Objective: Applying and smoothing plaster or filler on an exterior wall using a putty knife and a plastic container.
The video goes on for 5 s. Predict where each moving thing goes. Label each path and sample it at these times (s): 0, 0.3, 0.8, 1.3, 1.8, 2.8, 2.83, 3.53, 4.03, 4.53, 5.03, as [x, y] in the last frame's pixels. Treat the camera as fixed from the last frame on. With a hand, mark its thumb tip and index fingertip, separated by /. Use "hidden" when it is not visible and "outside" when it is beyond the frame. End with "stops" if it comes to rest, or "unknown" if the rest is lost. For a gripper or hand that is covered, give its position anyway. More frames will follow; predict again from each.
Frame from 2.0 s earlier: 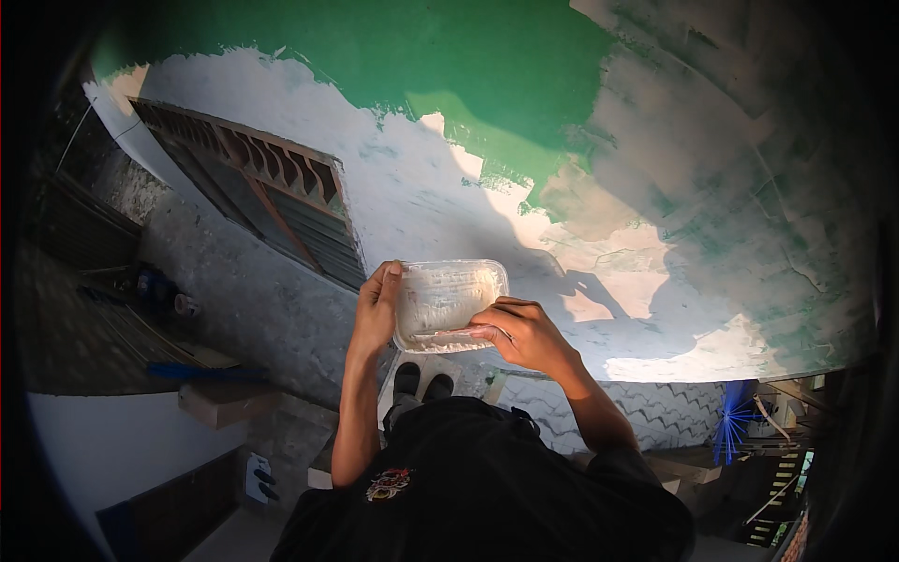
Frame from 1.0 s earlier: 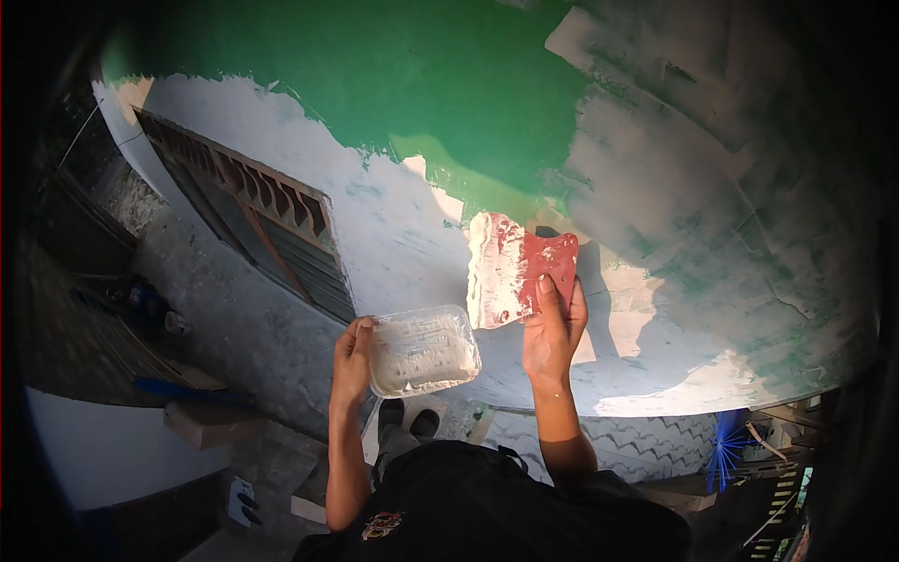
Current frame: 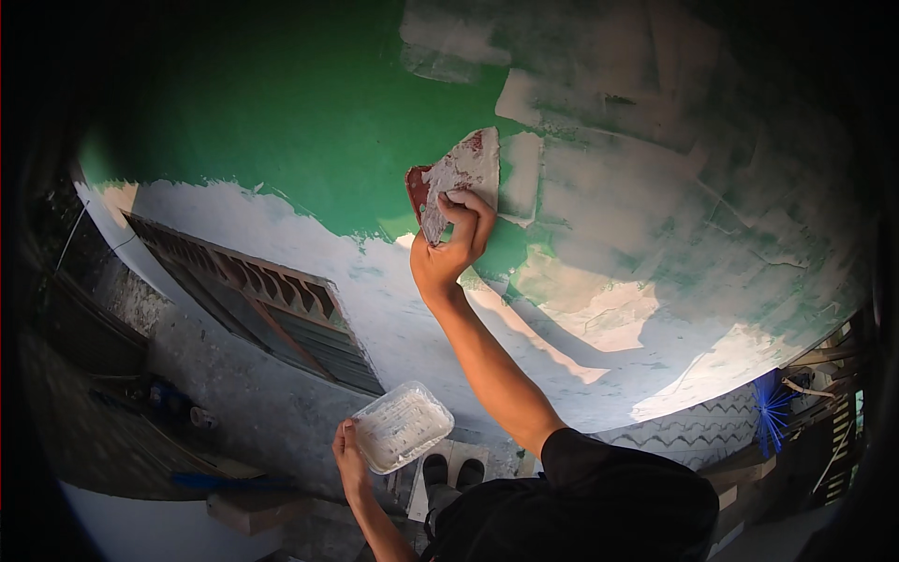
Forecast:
clear plastic container: [402, 426] [404, 425] [405, 421] [391, 425] [391, 429] [380, 439] [379, 442] [378, 451] [389, 445] [394, 437] [383, 438]
red putty knife: [454, 183] [555, 274] [528, 262] [499, 255] [469, 273] [444, 283] [448, 286] [446, 291] [465, 273] [506, 282] [450, 273]
left hand: [346, 420]/[362, 421] [350, 416]/[365, 418] [355, 405]/[369, 409] [341, 410]/[356, 415] [341, 415]/[355, 418] [333, 424]/[346, 427] [330, 426]/[343, 429] [331, 436]/[344, 439] [343, 430]/[355, 432] [346, 425]/[357, 426] [336, 427]/[347, 427]
right hand: [437, 209]/[443, 203] [527, 288]/[536, 305] [494, 273]/[512, 270] [471, 275]/[485, 266] [457, 296]/[467, 298] [423, 296]/[431, 305] [429, 302]/[436, 313] [434, 313]/[443, 312] [471, 284]/[488, 300] [506, 293]/[520, 318] [456, 292]/[467, 314]

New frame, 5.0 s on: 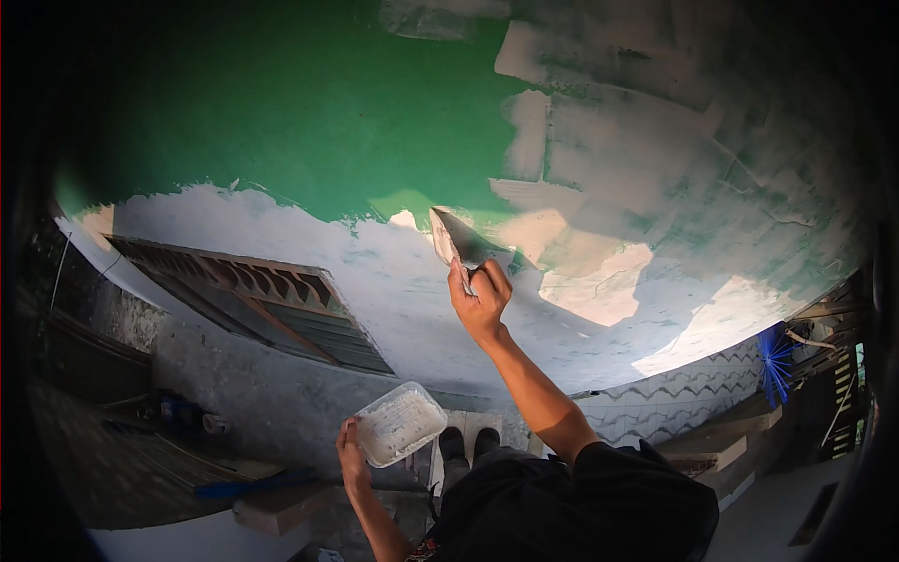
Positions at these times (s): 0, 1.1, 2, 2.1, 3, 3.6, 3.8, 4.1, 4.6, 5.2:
clear plastic container: [399, 424] [418, 408] [421, 404] [424, 402] [433, 383] [451, 374] [449, 375] [455, 379] stops
red putty knife: [449, 247] [542, 277] [490, 262] [510, 265] [471, 319] [456, 395] [458, 395] [465, 388] [466, 375] [483, 288]
left hand: [349, 421]/[360, 418] [367, 398]/[379, 398] [365, 389]/[378, 390] [368, 386]/[381, 387] [371, 358]/[391, 363] [388, 348]/[411, 359] [388, 348]/[408, 358] [395, 354]/[413, 361] [410, 354]/[423, 358] [401, 351]/[418, 352]
right hand: [458, 267]/[473, 288] [538, 291]/[549, 316] [492, 277]/[508, 297] [514, 278]/[528, 298] [483, 325]/[498, 316] [469, 397]/[466, 383] [470, 398]/[471, 385] [472, 390]/[477, 376] [470, 373]/[471, 368] [498, 294]/[504, 277]

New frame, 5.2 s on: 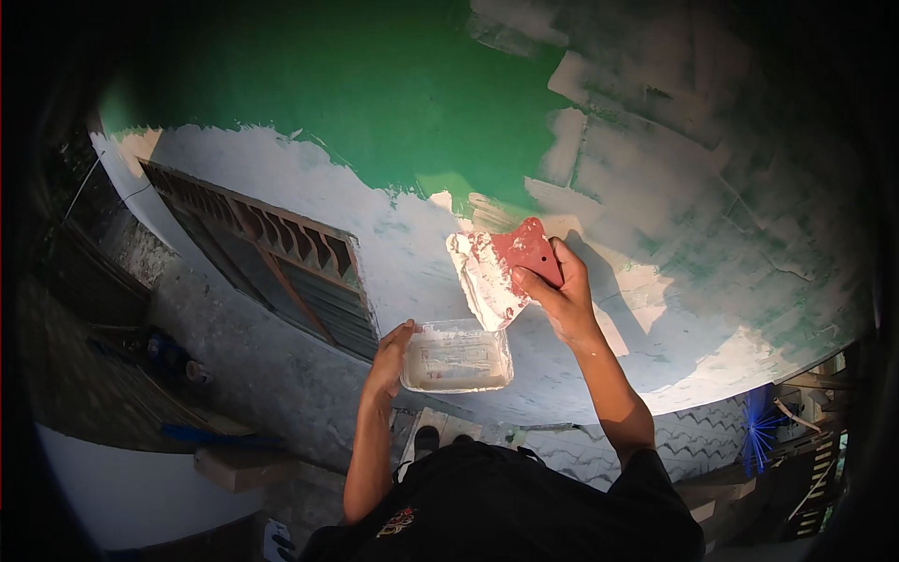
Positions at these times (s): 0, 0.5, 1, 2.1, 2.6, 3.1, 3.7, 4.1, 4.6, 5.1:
clear plastic container: [457, 357] [433, 361] [397, 377] [398, 391] [395, 393] [391, 396] [397, 390] [410, 387] [440, 379] [452, 369]
red putty knife: [503, 267] [527, 78] [513, 95] [536, 127] [526, 143] [415, 111] [497, 90] [479, 83] [491, 81] [580, 128]
left hand: [410, 322]/[424, 329] [379, 339]/[394, 346] [343, 367]/[359, 368] [346, 382]/[360, 384] [343, 383]/[357, 385] [340, 386]/[354, 387] [347, 378]/[361, 380] [359, 374]/[373, 377] [389, 364]/[401, 368] [404, 347]/[418, 353]
right hand: [515, 274]/[523, 262] [499, 105]/[513, 94] [491, 123]/[495, 121] [507, 149]/[519, 136] [490, 158]/[499, 159] [407, 143]/[411, 134] [501, 109]/[521, 137] [514, 91]/[520, 85] [529, 120]/[528, 112] [591, 190]/[600, 176]

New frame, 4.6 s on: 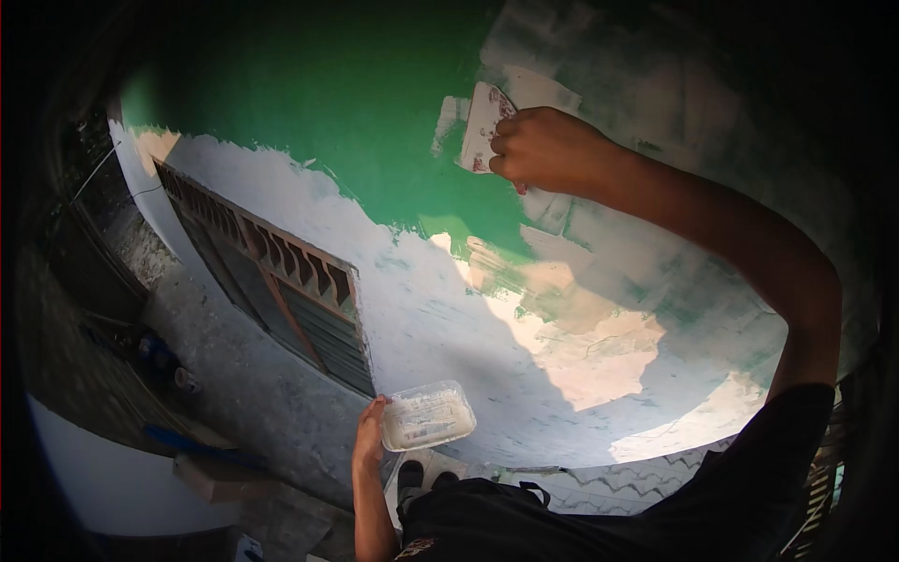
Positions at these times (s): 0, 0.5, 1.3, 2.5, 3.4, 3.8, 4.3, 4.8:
clear plastic container: [427, 416] [439, 406] [436, 405] [435, 412] [444, 395] [434, 365] [441, 377] [456, 379]
red putty knife: [490, 133] [568, 183] [563, 170] [440, 154] [442, 226] [519, 229] [454, 147] [613, 215]
left hand: [378, 397]/[390, 402] [394, 382]/[407, 389] [392, 380]/[406, 388] [392, 388]/[405, 394] [397, 362]/[411, 373] [379, 330]/[396, 338] [390, 342]/[407, 351] [412, 341]/[428, 351]
right hand: [524, 173]/[523, 165] [575, 241]/[583, 229] [572, 228]/[583, 212] [460, 205]/[463, 199] [466, 269]/[470, 269] [539, 273]/[544, 276] [486, 205]/[481, 189] [621, 272]/[619, 256]

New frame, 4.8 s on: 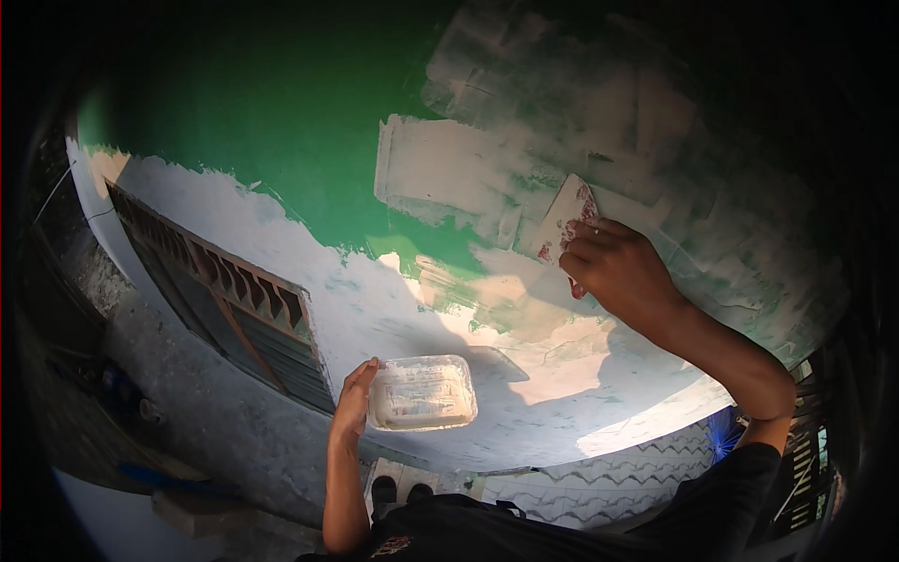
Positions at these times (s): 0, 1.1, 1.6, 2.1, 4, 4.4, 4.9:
clear plastic container: [420, 393] [413, 389] [357, 395] [348, 395] [397, 399] [398, 395] [390, 399]
red putty knife: [569, 225] [547, 212] [432, 208] [525, 254] [530, 285] [563, 269] [460, 142]
left hand: [373, 358]/[389, 367] [364, 355]/[380, 365] [303, 374]/[319, 380] [291, 375]/[306, 379] [345, 369]/[359, 377] [345, 365]/[361, 373] [334, 374]/[351, 381]
right hand: [579, 280]/[576, 265] [547, 258]/[551, 255] [452, 253]/[453, 250] [537, 304]/[537, 288] [555, 322]/[559, 313] [568, 317]/[575, 308] [487, 173]/[487, 173]

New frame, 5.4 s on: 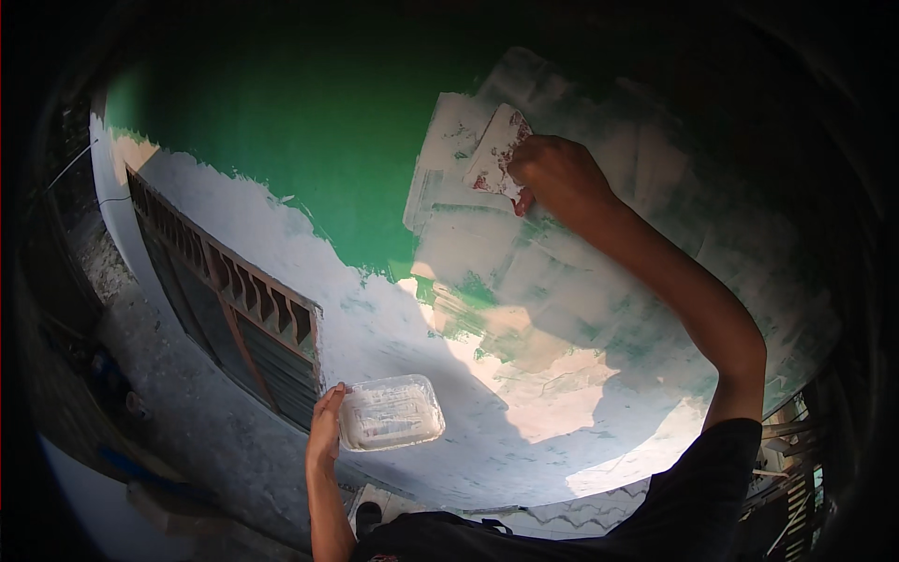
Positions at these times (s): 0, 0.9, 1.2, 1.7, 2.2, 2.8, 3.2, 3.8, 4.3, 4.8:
red putty knife: [503, 155] [472, 144] [511, 158] [470, 100] [505, 266] [400, 392] [399, 397] [410, 388] [398, 414] [405, 423]
right hand: [528, 191]/[529, 183] [490, 171]/[493, 165] [535, 176]/[531, 170] [500, 108]/[500, 110] [519, 282]/[527, 268] [416, 390]/[412, 376] [414, 395]/[410, 384] [421, 393]/[416, 379] [410, 414]/[406, 401] [415, 422]/[407, 414]

